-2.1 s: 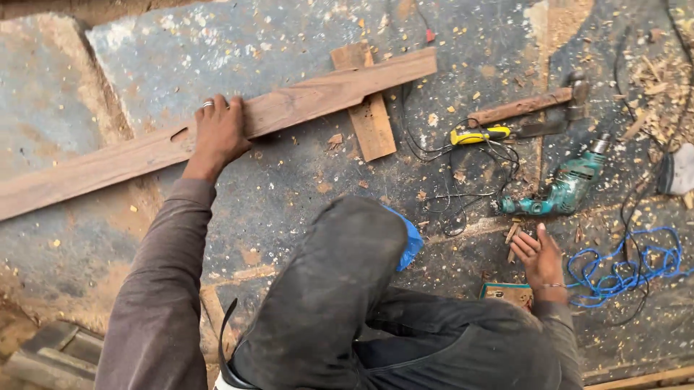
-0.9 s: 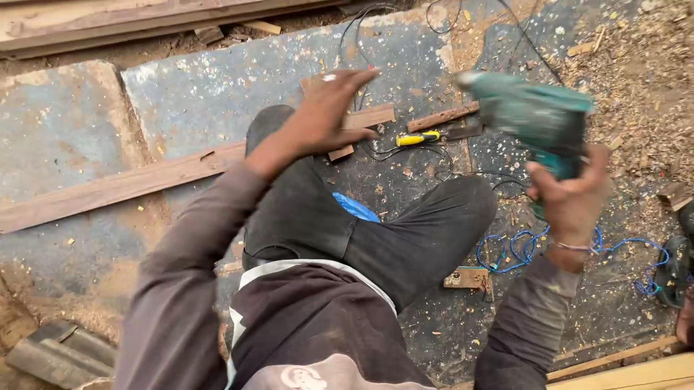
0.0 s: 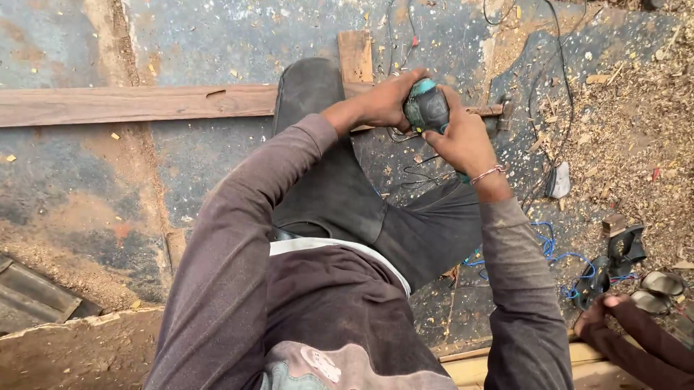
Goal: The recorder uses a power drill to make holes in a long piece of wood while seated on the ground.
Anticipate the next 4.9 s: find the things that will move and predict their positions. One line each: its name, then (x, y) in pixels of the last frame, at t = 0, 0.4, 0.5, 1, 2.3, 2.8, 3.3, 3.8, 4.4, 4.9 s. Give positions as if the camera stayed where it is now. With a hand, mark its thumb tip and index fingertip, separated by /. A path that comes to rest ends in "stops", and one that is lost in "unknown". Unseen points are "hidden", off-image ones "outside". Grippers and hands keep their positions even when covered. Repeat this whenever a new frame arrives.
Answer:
teal power drill: (427, 106) (426, 105) (423, 109) (413, 115) (398, 114) (403, 90) (407, 77) (411, 80) (408, 96) (396, 100)
left hand: (411, 135)/(430, 75) (408, 134)/(428, 78) (410, 133)/(429, 79) (437, 111)/(421, 106) (416, 120)/(414, 103) (420, 115)/(419, 102) (422, 107)/(418, 96) (423, 109)/(419, 98) (420, 113)/(403, 87) (414, 118)/(381, 97)
right hand: (427, 136)/(441, 87) (425, 136)/(440, 86) (421, 137)/(439, 87) (412, 155)/(436, 115) (401, 158)/(415, 115) (400, 152)/(415, 112) (407, 143)/(418, 99) (409, 143)/(419, 97) (402, 147)/(413, 101) (387, 153)/(405, 111)

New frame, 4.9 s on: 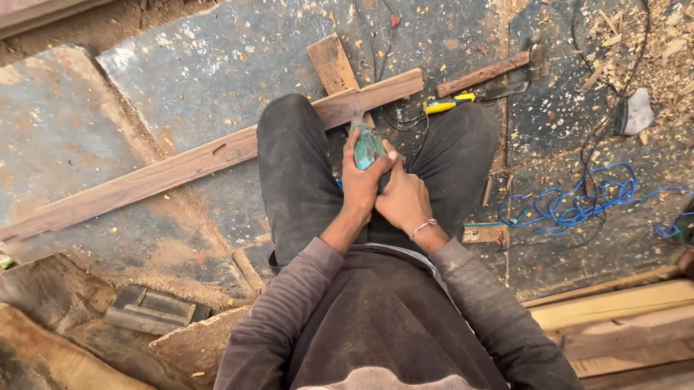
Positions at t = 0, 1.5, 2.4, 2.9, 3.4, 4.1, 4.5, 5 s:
teal power drill: (368, 148) (368, 135) (366, 136) (368, 150) (369, 147) (370, 146) (369, 145) (368, 128)
left hand: (393, 157)/(361, 130) (390, 141)/(358, 121) (388, 138)/(359, 120) (394, 161)/(356, 139) (395, 157)/(356, 134) (395, 158)/(357, 134) (395, 156)/(357, 133) (397, 132)/(355, 115)
right hand: (379, 188)/(390, 139) (374, 180)/(390, 127) (375, 173)/(385, 121) (383, 195)/(391, 137) (380, 193)/(391, 134) (378, 196)/(392, 137) (377, 193)/(392, 133) (376, 173)/(393, 116)

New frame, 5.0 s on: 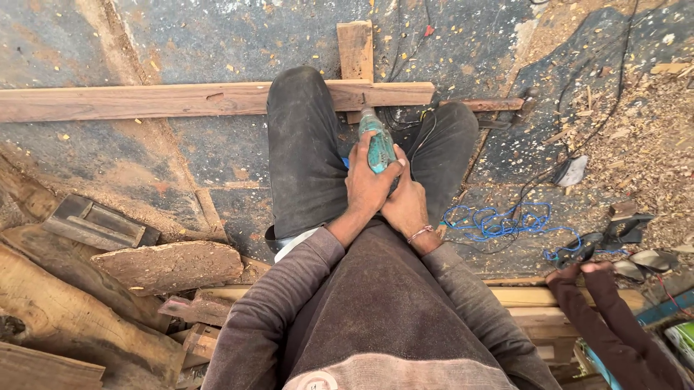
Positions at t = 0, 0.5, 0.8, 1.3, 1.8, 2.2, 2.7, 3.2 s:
teal power drill: (377, 147) (370, 142) (373, 141) (373, 135) (376, 136) (373, 134) stops
left hand: (402, 163)/(368, 129) (389, 155)/(366, 130) (393, 153)/(367, 123) (394, 149)/(370, 118) (398, 150)/(373, 119) (394, 144)/(369, 113) stops
right hand: (372, 188)/(401, 143) (369, 189)/(392, 139) (374, 187)/(396, 136) (376, 181)/(394, 130) (378, 177)/(393, 137) (370, 172)/(390, 123) (380, 174)/(392, 124) (376, 174)/(393, 125)

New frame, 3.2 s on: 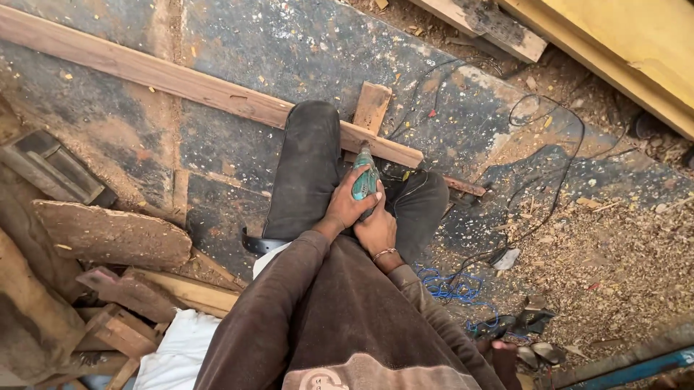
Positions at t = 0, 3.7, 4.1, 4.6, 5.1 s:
long wooden plank with a slot: (244, 102) hidden (255, 101) (242, 86) (241, 73)
right hand: (357, 216)/(383, 180) (515, 207)/(510, 167) (493, 204)/(471, 192) (460, 161)/(447, 177) (443, 146)/(451, 138)

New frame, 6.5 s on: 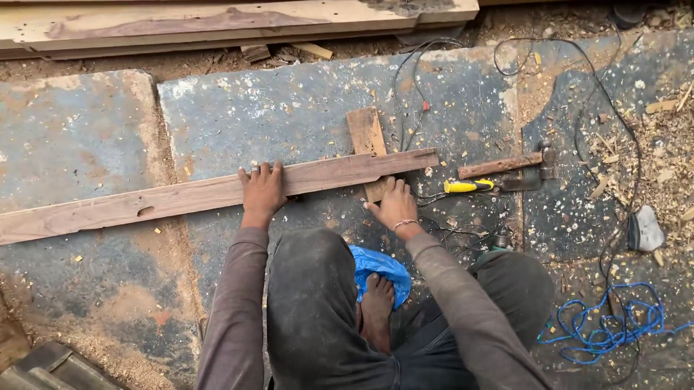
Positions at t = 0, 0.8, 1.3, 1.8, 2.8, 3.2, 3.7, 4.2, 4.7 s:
teal power drill: hidden hidden hidden hidden (636, 222) (623, 133) (426, 246) (419, 241) (417, 238)
long wooden plank with a slot: (222, 192) (228, 201) (224, 203) (222, 205) (218, 207) (230, 204) stops
short wooden block: (371, 151) (371, 166) stops
left hand: (282, 197)/(278, 160) (283, 214)/(279, 176) (281, 212)/(268, 188) (270, 225)/(272, 196) (262, 213)/(262, 189) (329, 176)/(321, 161) (419, 216)/(420, 218) (411, 214)/(407, 222) (408, 211)/(403, 222)
right hand: (368, 206)/(392, 182) (359, 212)/(388, 201) (431, 196)/(446, 186) (471, 324)/(465, 317) (633, 250)/(602, 251) (631, 190)/(677, 187) (445, 284)/(464, 258) (435, 283)/(437, 231) (435, 278)/(433, 226)

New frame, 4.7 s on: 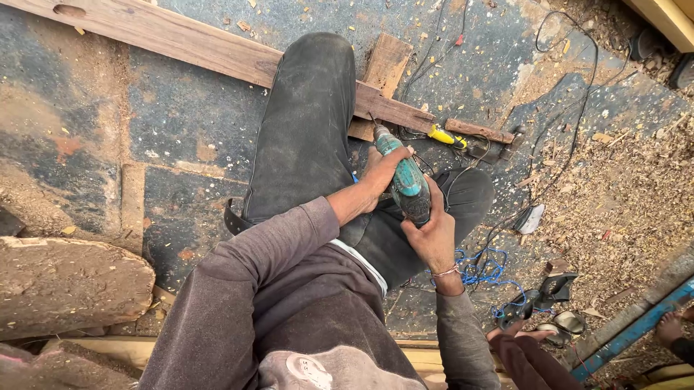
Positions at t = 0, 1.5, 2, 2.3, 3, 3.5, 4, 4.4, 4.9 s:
teal power drill: (404, 177) (394, 164) (395, 155) (396, 154) (396, 165) (394, 154) (399, 151) (400, 145) (400, 140)
left hand: (410, 150)/(390, 153) (421, 180)/(416, 166) (420, 174)/(416, 160) (420, 172)/(416, 154) (414, 163)/(413, 146) (416, 167)/(390, 137) (421, 167)/(405, 142) (422, 162)/(407, 138) (424, 154)/(407, 136)
right hand: (407, 219)/(429, 174) (391, 206)/(416, 165) (396, 199)/(417, 156) (395, 198)/(419, 152) (407, 198)/(416, 145) (397, 199)/(416, 151) (395, 196)/(418, 150) (398, 191)/(419, 145) (401, 185)/(421, 139)

